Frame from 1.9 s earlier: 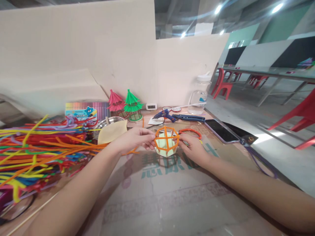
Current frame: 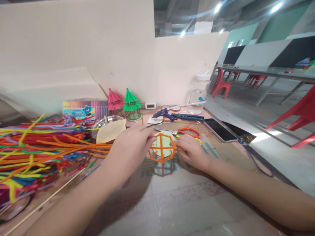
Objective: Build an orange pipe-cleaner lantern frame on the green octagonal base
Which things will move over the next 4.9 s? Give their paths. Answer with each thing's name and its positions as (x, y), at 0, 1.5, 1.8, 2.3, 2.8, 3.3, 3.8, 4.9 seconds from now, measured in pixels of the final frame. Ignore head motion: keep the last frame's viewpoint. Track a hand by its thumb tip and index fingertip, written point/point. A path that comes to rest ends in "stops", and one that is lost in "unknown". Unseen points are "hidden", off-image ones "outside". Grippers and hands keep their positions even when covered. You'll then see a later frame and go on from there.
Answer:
orange pipe-cleaner lantern frame on green base: (162, 147) (166, 150) (173, 154) (160, 125) (155, 118) (169, 130) (170, 128) (160, 136)
scissors with orange and yellow handles: (182, 133) (182, 133) (182, 133) (180, 136) (188, 120) (203, 116) (209, 111) (192, 116)
left hand: (153, 137)/(151, 142) (157, 139)/(162, 138) (163, 146)/(166, 145) (156, 129)/(156, 130) (149, 122)/(149, 125) (163, 132)/(164, 135) (123, 106)/(120, 106) (151, 126)/(154, 135)
right hand: (175, 146)/(171, 147) (173, 141)/(171, 145) (172, 140)/(172, 146) (183, 139)/(178, 131) (181, 125)/(182, 117) (180, 129)/(188, 119) (184, 125)/(191, 115) (186, 126)/(189, 109)

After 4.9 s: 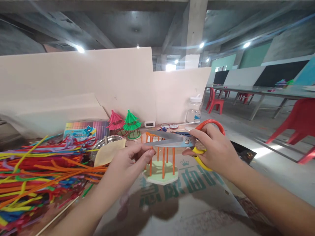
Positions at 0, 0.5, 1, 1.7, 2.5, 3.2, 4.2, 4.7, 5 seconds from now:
orange pipe-cleaner lantern frame on green base: (161, 159) (162, 160) (158, 154) (159, 159) (166, 156) (168, 158) (164, 160) (163, 157) (160, 150)
scissors with orange and yellow handles: (188, 141) (189, 140) (197, 133) (189, 140) (197, 142) (202, 137) (191, 140) (196, 134) (195, 134)
left hand: (153, 150)/(155, 158) (154, 151)/(153, 163) (152, 149)/(151, 157) (152, 152)/(151, 163) (162, 157)/(165, 162) (158, 153)/(155, 168) (153, 152)/(150, 170) (152, 151)/(148, 168) (145, 144)/(144, 158)
right hand: (185, 147)/(186, 132) (189, 144)/(191, 134) (188, 143)/(195, 129) (189, 143)/(192, 133) (179, 156)/(184, 147) (185, 149)/(188, 142) (194, 141)/(193, 134) (192, 142)/(195, 131) (188, 145)/(193, 130)

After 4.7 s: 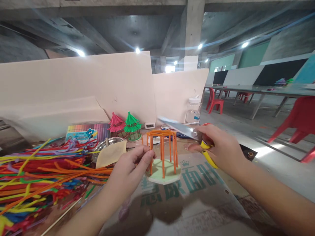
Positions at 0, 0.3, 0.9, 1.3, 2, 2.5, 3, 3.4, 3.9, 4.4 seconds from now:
orange pipe-cleaner lantern frame on green base: (163, 157) (160, 151) (163, 157) (162, 157) (160, 153) (161, 161) (166, 171) (171, 160) (173, 158) (171, 162)
scissors with orange and yellow handles: (194, 134) (193, 133) (193, 135) (193, 135) (202, 127) (187, 141) (182, 151) stops
left hand: (151, 151)/(148, 168) (145, 145)/(144, 158) (147, 146)/(143, 163) (147, 147)/(143, 165) (147, 145)/(144, 160) (150, 155)/(155, 156) (156, 161)/(158, 164) (150, 158)/(154, 154) (167, 145)/(167, 145) (159, 148)/(162, 152)
right hand: (190, 142)/(193, 132) (186, 145)/(191, 131) (189, 142)/(193, 131) (191, 140)/(194, 132) (191, 138)/(196, 127) (185, 147)/(184, 139) (185, 155)/(181, 148) (184, 154)/(181, 149) (182, 154)/(177, 152) (181, 159)/(179, 163)

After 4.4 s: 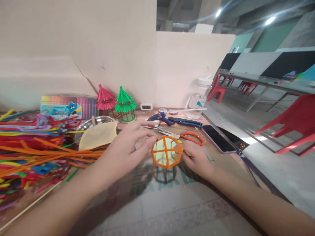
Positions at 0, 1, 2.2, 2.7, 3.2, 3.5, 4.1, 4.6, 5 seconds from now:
orange pipe-cleaner lantern frame on green base: (167, 152) (167, 156) (158, 157) (156, 159) (158, 163) (159, 169) (158, 171) (157, 162) (157, 163)
short orange pipe-cleaner piece: (135, 126) (135, 126) hidden (135, 121) (138, 122) (141, 115) (152, 133) (157, 131) (163, 145)
left hand: (156, 139)/(159, 142) (164, 153)/(165, 159) (134, 124)/(135, 125) (138, 126)/(134, 127) (138, 127)/(133, 126) (135, 123)/(134, 123) (143, 146)/(150, 144) (137, 137)/(141, 131) (144, 148)/(143, 151)
right hand: (179, 150)/(176, 154) (179, 155)/(174, 155) (169, 160)/(168, 165) (165, 165)/(165, 171) (170, 172)/(168, 174) (172, 173)/(168, 176) (174, 173)/(167, 174) (167, 172)/(170, 174) (185, 145)/(180, 135)

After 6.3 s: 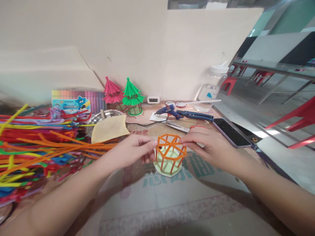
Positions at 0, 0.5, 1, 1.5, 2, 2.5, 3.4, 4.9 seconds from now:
orange pipe-cleaner lantern frame on green base: (170, 155) (170, 154) (170, 155) (171, 156) (169, 155) (169, 155) (169, 152) (159, 153)
short orange pipe-cleaner piece: (171, 144) (172, 143) (172, 144) (173, 144) (172, 136) (145, 122) (150, 138) hidden
dark blue hot glue gun: (168, 110) (168, 110) (168, 110) (168, 110) (168, 110) (170, 110) (170, 108) (205, 136)
left hand: (161, 144)/(158, 157) (164, 144)/(158, 157) (163, 141)/(158, 158) (164, 144)/(161, 156) (156, 140)/(157, 139) (138, 129)/(137, 138) (154, 152)/(157, 154) (147, 143)/(150, 143)
right hand: (185, 144)/(180, 145) (191, 139)/(186, 141) (191, 140)/(186, 144) (192, 141)/(187, 144) (190, 135)/(185, 137) (181, 113)/(179, 113) (169, 113)/(171, 112) (192, 154)/(190, 148)

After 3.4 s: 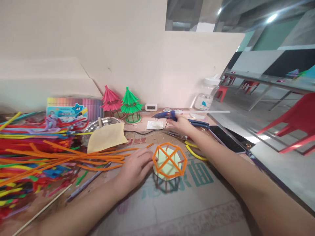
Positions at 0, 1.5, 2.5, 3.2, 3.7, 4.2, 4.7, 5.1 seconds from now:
orange pipe-cleaner lantern frame on green base: (169, 161) (159, 162) (160, 161) (159, 161) (159, 161) (149, 149) stops
dark blue hot glue gun: (167, 115) (199, 146) (197, 148) (195, 149) (194, 148) (198, 142) (196, 145) (195, 145)
left hand: (154, 161)/(157, 163) (146, 151)/(149, 151) (146, 151)/(149, 151) (146, 151)/(149, 151) (146, 151)/(149, 151) (136, 143)/(138, 144) stops
right hand: (167, 120)/(169, 120) (192, 164)/(190, 157) (184, 165)/(196, 157) (182, 165)/(191, 158) (180, 164)/(193, 158) (188, 158)/(192, 152) (183, 160)/(186, 147) (182, 160)/(186, 148)

